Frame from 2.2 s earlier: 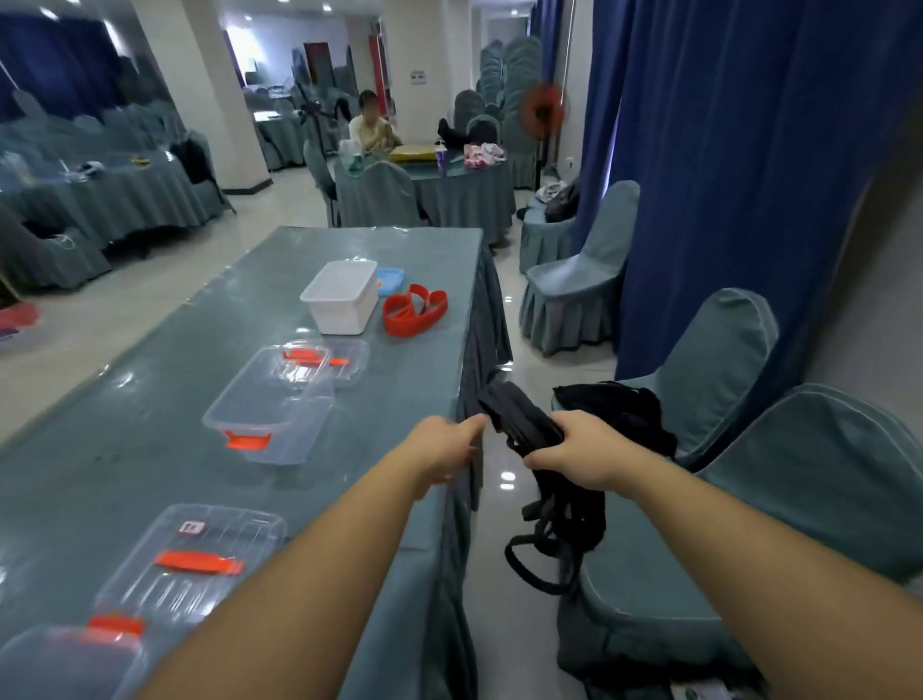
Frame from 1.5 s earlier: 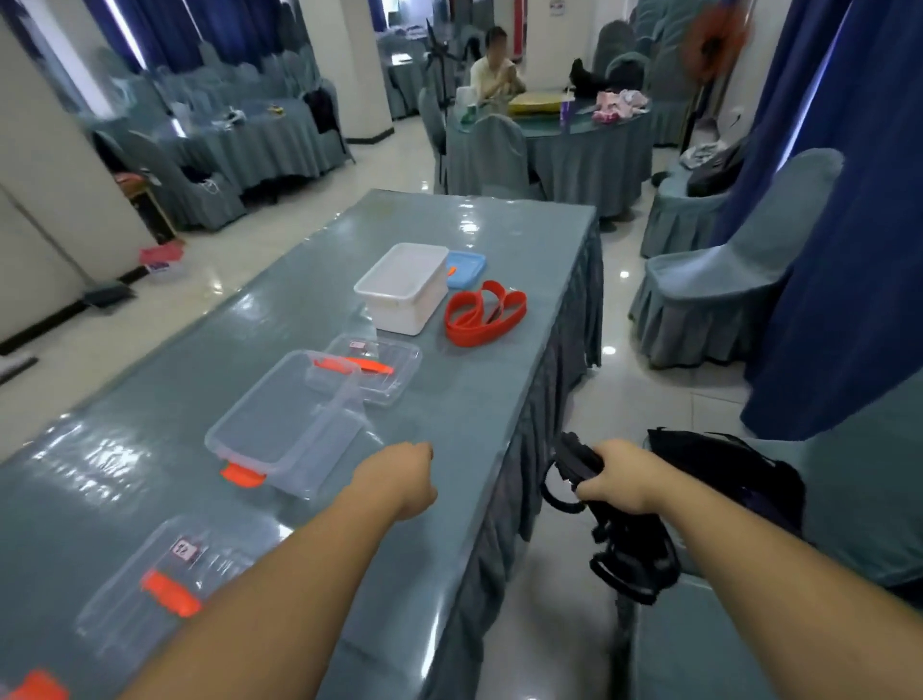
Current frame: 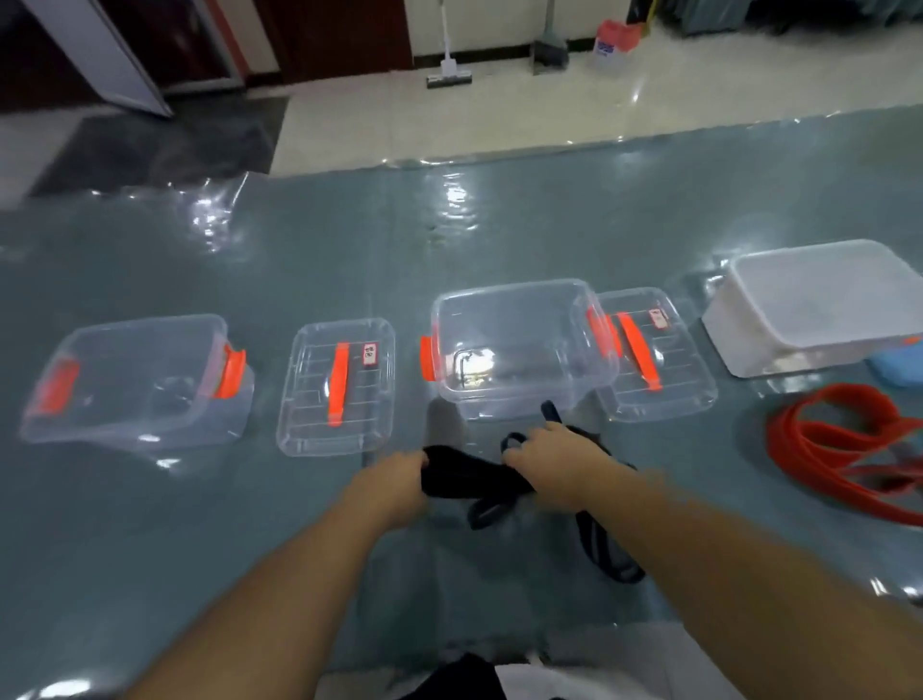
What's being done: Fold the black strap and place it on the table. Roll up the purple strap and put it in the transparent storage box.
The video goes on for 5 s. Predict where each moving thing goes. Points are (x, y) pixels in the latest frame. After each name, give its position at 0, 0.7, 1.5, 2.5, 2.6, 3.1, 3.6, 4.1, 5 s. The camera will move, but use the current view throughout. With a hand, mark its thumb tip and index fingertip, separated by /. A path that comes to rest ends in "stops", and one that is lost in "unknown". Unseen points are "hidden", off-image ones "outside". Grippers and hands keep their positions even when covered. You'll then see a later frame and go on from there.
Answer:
black strap: (512, 483) (546, 505) (494, 517) hidden hidden hidden hidden hidden hidden
left hand: (418, 489)/(426, 468) (457, 549)/(443, 506) (136, 699)/(134, 648) outside outside outside outside outside outside
right hand: (531, 487)/(519, 465) (558, 517)/(521, 454) (265, 641)/(264, 568) outside outside outside outside outside outside

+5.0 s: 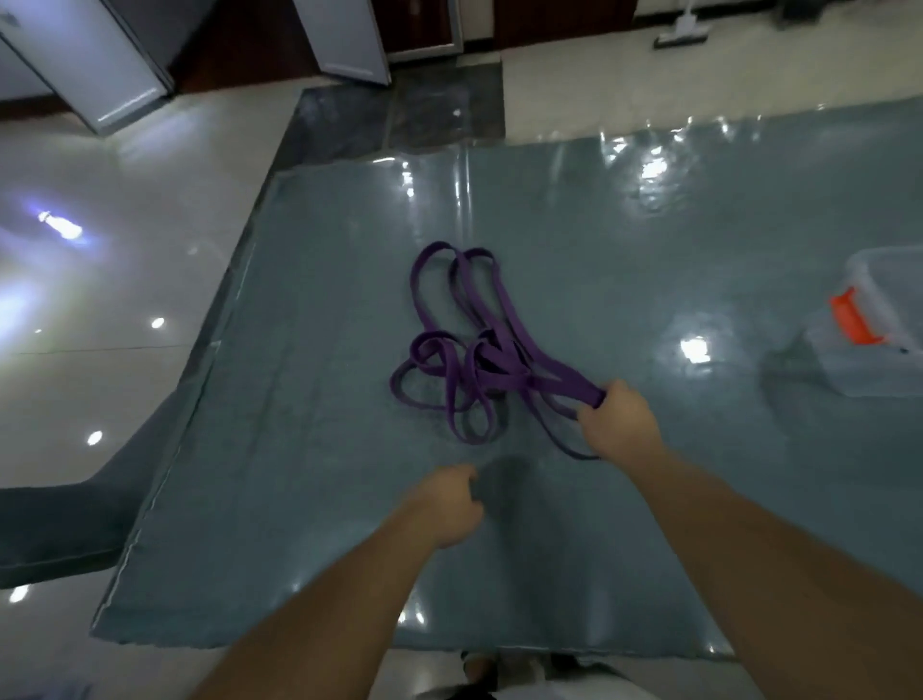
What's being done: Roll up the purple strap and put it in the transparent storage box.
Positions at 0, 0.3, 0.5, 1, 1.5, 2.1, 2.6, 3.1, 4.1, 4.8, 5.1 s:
purple strap: (487, 361) (487, 340) (515, 330) (554, 201) (603, 212) (597, 313) (598, 294) (758, 218) outside outside outside
left hand: (479, 501)/(478, 483) (469, 434)/(475, 420) (470, 385)/(475, 374) (689, 242)/(608, 85) (670, 218)/(657, 233) (666, 53)/(710, 89) outside (428, 154)/(479, 180) (853, 470)/(795, 321) outside outside
right hand: (586, 408)/(598, 408) (619, 309)/(618, 308) (637, 226)/(617, 205) outside outside (634, 328)/(637, 270) (576, 386)/(594, 372) (753, 119)/(753, 128) outside unknown

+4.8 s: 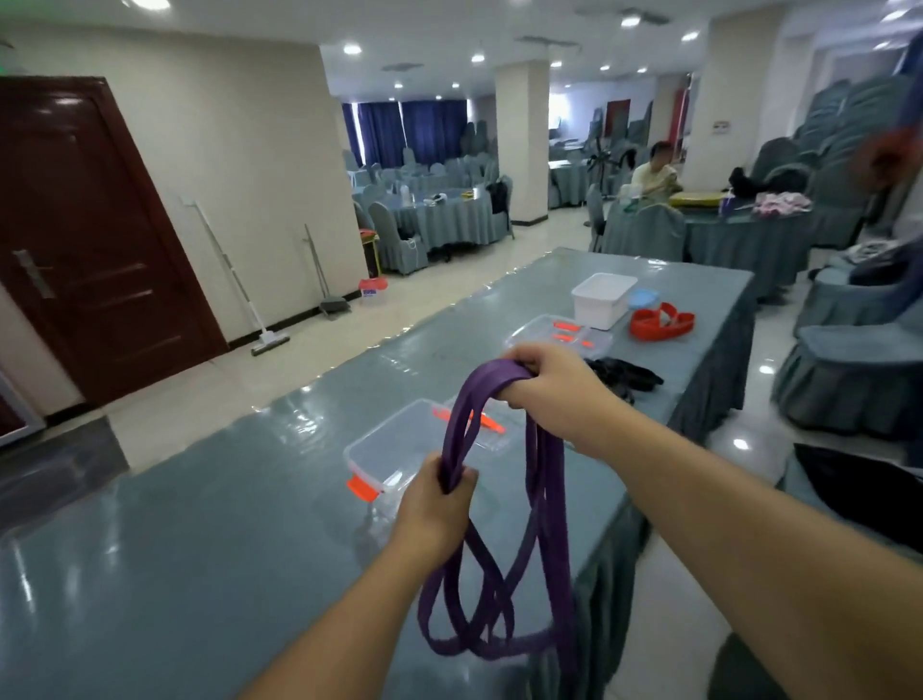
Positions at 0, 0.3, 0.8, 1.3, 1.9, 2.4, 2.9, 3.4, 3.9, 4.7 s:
purple strap: (512, 505) (567, 460) (493, 433) (389, 445) (469, 480) (486, 523) (481, 533) (477, 533) (465, 501) (540, 395)
left hand: (469, 467)/(464, 482) (520, 458)/(517, 462) (488, 500)/(488, 491) (396, 501)/(400, 500) (420, 530)/(417, 540) (462, 565)/(429, 563) (400, 648)/(375, 664) (364, 644)/(360, 651) (405, 445)/(399, 429) (451, 290)/(448, 269)
right hand: (488, 389)/(493, 385) (539, 376)/(536, 370) (476, 353)/(477, 348) (360, 380)/(362, 370) (504, 438)/(503, 434) (535, 485)/(505, 478) (522, 519)/(503, 514) (502, 574)/(475, 560) (465, 493)/(453, 460) (469, 277)/(452, 280)

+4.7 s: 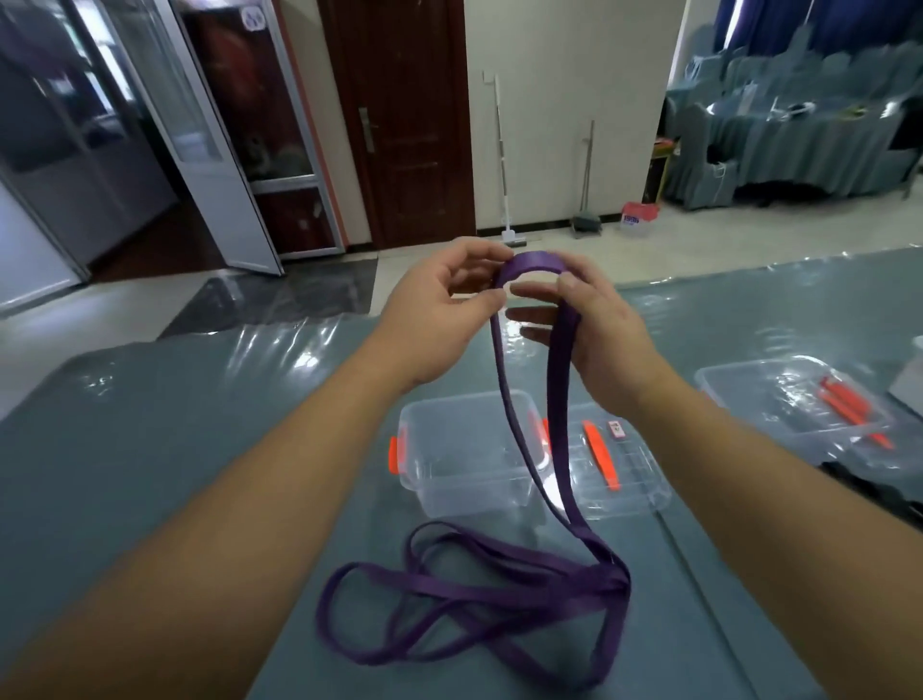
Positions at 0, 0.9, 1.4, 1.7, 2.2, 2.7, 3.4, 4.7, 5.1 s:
purple strap: (548, 556) (586, 466) (537, 363) (521, 332) (495, 270) (492, 251) (479, 230) (476, 183) (476, 194)
left hand: (499, 294)/(511, 256) (493, 267)/(511, 245) (460, 161)/(456, 142) (448, 188)/(460, 151) (431, 124)/(432, 96) (434, 173)/(441, 86) (454, 179)/(431, 135) (422, 119)/(443, 105) (437, 161)/(443, 155)
right hand: (549, 281)/(531, 272) (512, 258)/(496, 298) (489, 166)/(458, 168) (478, 170)/(452, 180) (476, 123)/(469, 118) (467, 147)/(465, 114) (452, 160)/(432, 113) (446, 120)/(438, 59) (441, 152)/(431, 139)

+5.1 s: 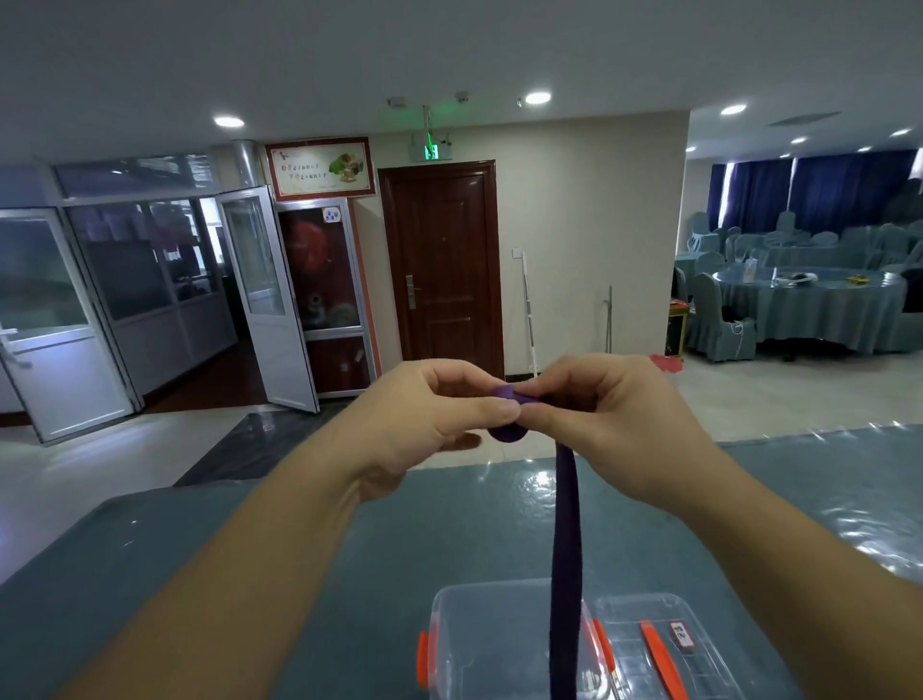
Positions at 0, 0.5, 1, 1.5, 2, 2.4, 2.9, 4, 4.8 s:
purple strap: (545, 440) (542, 388) (535, 366) (519, 344) (519, 342) (519, 350) (518, 344) stops
left hand: (510, 409)/(513, 399) (512, 361)/(526, 354) (519, 351)/(525, 334) (506, 339)/(511, 316) (509, 337)/(513, 317) (509, 342)/(513, 321) (505, 339)/(508, 322) (498, 333)/(511, 319) (494, 333)/(508, 322)
right hand: (516, 409)/(507, 395) (542, 365)/(540, 339) (545, 351)/(541, 316) (535, 332)/(530, 295) stops

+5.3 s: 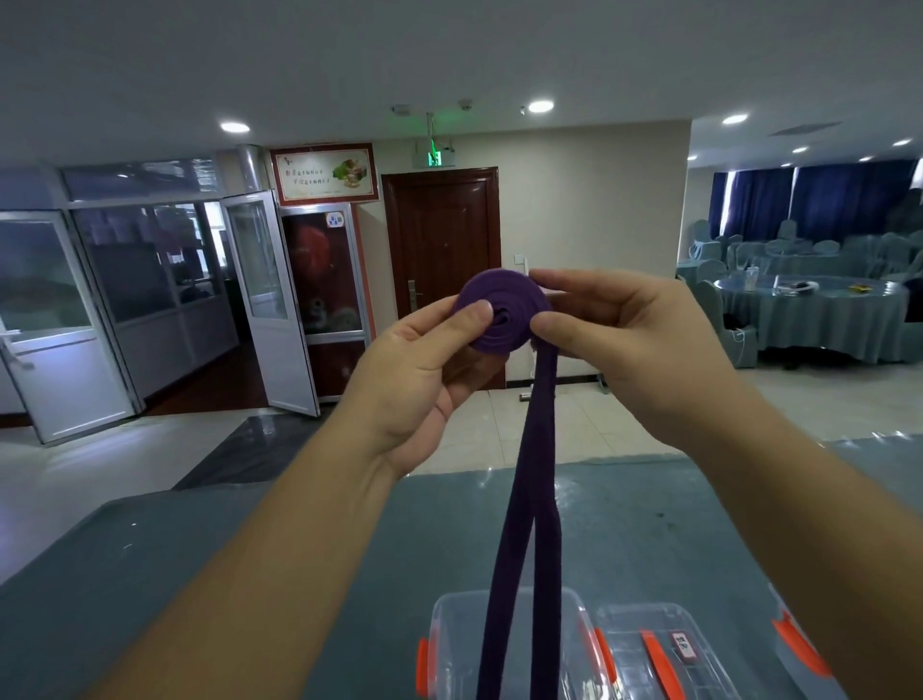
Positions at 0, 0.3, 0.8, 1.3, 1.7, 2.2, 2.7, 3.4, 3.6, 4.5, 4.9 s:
purple strap: (505, 316) (504, 347) (501, 355) (498, 338) (498, 332) (491, 349) (492, 363) (484, 365) (484, 388) (491, 374) (485, 377)
left hand: (487, 318)/(499, 302) (491, 351)/(493, 323) (497, 350)/(503, 329) (500, 346)/(495, 315) (498, 333)/(493, 305) (490, 352)/(489, 325) (495, 364)/(488, 332) (491, 367)/(485, 335) (494, 386)/(490, 348) (487, 369)/(489, 350) (490, 370)/(486, 344)
right hand: (541, 321)/(532, 276) (534, 342)/(522, 300) (532, 345)/(522, 306) (533, 333)/(525, 291) (535, 325)/(527, 286) (525, 341)/(518, 299) (529, 351)/(517, 315) (525, 359)/(520, 318) (517, 375)/(504, 337) (524, 357)/(519, 326) (524, 358)/(519, 324)

